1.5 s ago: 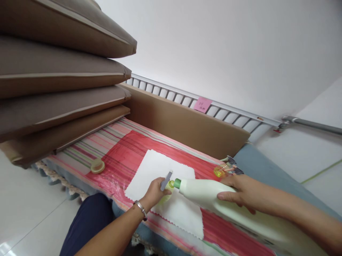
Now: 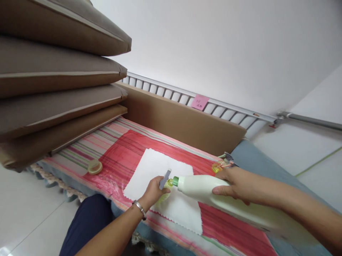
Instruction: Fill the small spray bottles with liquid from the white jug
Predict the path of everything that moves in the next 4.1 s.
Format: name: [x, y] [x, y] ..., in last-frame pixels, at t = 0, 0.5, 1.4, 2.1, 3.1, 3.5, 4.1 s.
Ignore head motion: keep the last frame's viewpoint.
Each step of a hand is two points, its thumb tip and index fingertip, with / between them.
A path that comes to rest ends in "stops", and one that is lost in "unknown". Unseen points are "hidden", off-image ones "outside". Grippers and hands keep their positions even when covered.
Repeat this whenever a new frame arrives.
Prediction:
white jug with green spout: [243, 210] [244, 209] [246, 203] [245, 199] [257, 178] [258, 175] [258, 175]
right hand: [214, 190]/[224, 194] [214, 189]/[224, 193] [211, 188]/[222, 188] [209, 185]/[218, 185] [204, 188]/[211, 186] [201, 191]/[207, 188] [201, 192]/[206, 188]

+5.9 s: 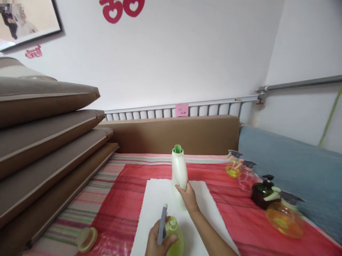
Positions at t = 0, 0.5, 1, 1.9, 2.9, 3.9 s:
yellow ribbed spray bottle: [174, 240] [175, 244] [172, 246] [173, 241] [174, 247] [175, 248]
grey trigger spray head: [162, 224] [164, 224] [159, 222] [149, 191] [167, 209] [164, 224]
left hand: [176, 238]/[172, 219] [178, 236]/[173, 219] [173, 236]/[169, 219] [168, 195]/[162, 181] [182, 220]/[178, 215] [180, 224]/[176, 222]
right hand: [180, 184]/[181, 182] [187, 202]/[188, 194] [172, 231]/[168, 219] [169, 228]/[170, 215] [169, 230]/[169, 216] [161, 217]/[157, 217]

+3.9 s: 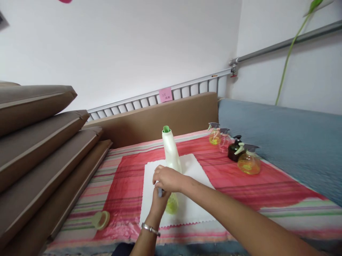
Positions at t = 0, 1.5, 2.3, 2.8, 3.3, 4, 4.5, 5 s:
grey trigger spray head: [160, 190] [161, 186] stops
left hand: [172, 187]/[170, 187] [167, 189]/[164, 183] [169, 191]/[163, 182] [169, 190]/[165, 182] [170, 190]/[164, 180] [169, 193]/[167, 185] stops
right hand: [156, 185]/[153, 186] [164, 184]/[165, 185] stops

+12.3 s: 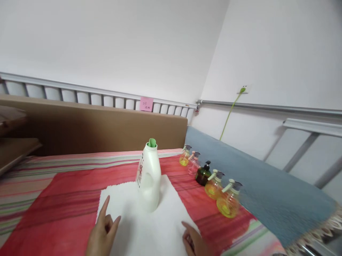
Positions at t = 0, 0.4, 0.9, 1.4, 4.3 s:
white jug with green spout: [149, 177] [149, 177] [149, 177] [146, 178] [125, 206]
yellow ribbed spray bottle: [228, 204] [228, 204] [228, 204] [228, 204] outside
grey trigger spray head: [235, 186] [235, 186] [235, 186] [235, 186] [155, 233]
left hand: [119, 216]/[105, 198] [108, 221]/[96, 199] [110, 223]/[101, 199] [116, 228]/[119, 210] outside/[152, 250]

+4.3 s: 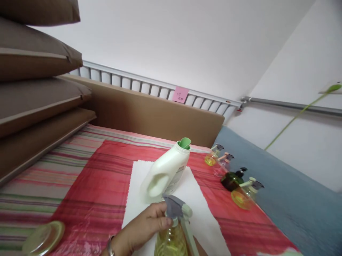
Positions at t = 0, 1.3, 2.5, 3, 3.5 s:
white jug with green spout: [165, 173] [165, 173] [165, 173] [169, 178] [173, 183]
yellow ribbed spray bottle: [172, 243] [172, 240] [220, 189] [220, 149] [242, 161]
grey trigger spray head: [176, 208] [171, 200] [122, 172] [126, 177] [130, 181]
left hand: [175, 220]/[186, 212] [176, 217]/[179, 206] [134, 175]/[135, 173] unknown
right hand: [169, 235]/[165, 221] [169, 255]/[169, 207] [211, 196]/[214, 172] [213, 160]/[213, 139] [229, 171]/[226, 147]

